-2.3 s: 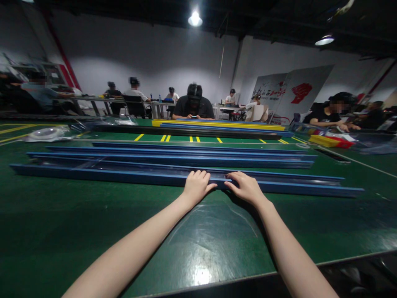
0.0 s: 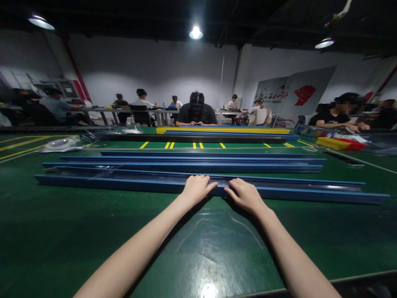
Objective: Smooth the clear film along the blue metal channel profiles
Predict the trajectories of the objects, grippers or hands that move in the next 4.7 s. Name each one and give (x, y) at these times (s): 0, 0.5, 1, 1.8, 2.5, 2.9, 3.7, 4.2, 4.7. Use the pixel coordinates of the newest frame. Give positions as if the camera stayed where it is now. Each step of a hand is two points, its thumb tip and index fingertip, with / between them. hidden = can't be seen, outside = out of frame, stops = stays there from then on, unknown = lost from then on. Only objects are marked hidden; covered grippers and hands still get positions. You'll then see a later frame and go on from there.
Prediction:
long blue metal channel with clear film: (211, 186) (212, 185) (214, 184) (215, 185) (218, 185) stops
left hand: (217, 183)/(208, 185) (205, 193)/(199, 185) (204, 192)/(196, 185) (204, 192)/(198, 181) (204, 194)/(199, 186) stops
right hand: (226, 188)/(229, 190) (219, 183)/(224, 190) (216, 181)/(221, 187) (219, 179)/(224, 188) (227, 178)/(232, 187) stops

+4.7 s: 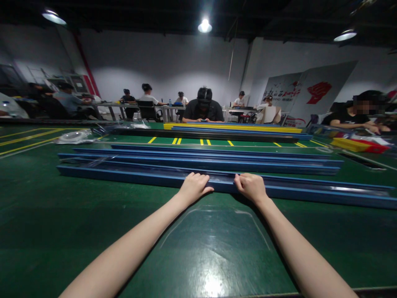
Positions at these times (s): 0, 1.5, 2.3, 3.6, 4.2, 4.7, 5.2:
long blue metal channel with clear film: (228, 183) (227, 183) (228, 183) (229, 183) (237, 184) (236, 184) (244, 184)
right hand: (235, 176)/(240, 186) (235, 176)/(240, 186) (223, 185)/(228, 186) (226, 185)/(231, 189) (229, 187)/(231, 187) (227, 185)/(232, 188) (238, 186)/(244, 189)

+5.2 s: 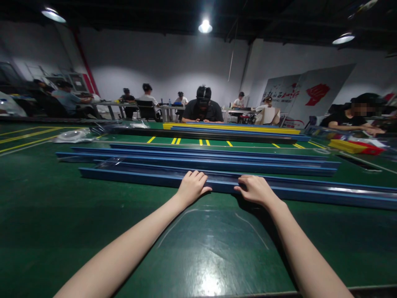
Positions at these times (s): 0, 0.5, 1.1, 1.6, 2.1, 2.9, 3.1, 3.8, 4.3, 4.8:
right hand: (236, 186)/(242, 189) (233, 184)/(240, 187) (228, 189)/(231, 186) (227, 188)/(228, 186) (227, 188)/(228, 186) (226, 188)/(228, 186) (226, 188)/(228, 186) (226, 188)/(228, 184) (226, 188)/(227, 185) (221, 189)/(220, 184)

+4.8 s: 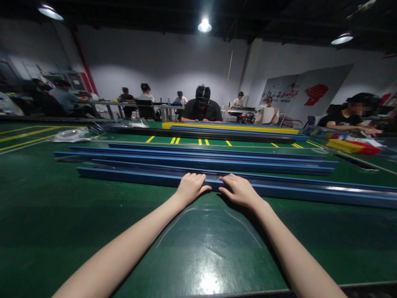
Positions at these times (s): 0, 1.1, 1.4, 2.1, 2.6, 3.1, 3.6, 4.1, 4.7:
long blue metal channel with clear film: (240, 184) (239, 184) (240, 184) (239, 184) (239, 184) (239, 183) (239, 183) (238, 183) (251, 184)
right hand: (220, 188)/(219, 183) (221, 186)/(220, 184) (221, 186)/(219, 184) (221, 186)/(219, 183) (221, 186)/(220, 184) (221, 186)/(219, 183) (221, 186)/(219, 183) (223, 185)/(222, 185) (239, 186)/(242, 189)

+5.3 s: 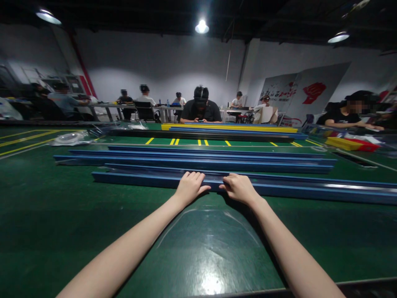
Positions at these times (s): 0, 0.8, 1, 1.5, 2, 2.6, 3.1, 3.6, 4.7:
long blue metal channel with clear film: (249, 184) (258, 185) stops
right hand: (221, 186)/(226, 188) (235, 187)/(241, 189) (228, 187)/(233, 188) (225, 186)/(229, 187) (225, 186)/(227, 184) stops

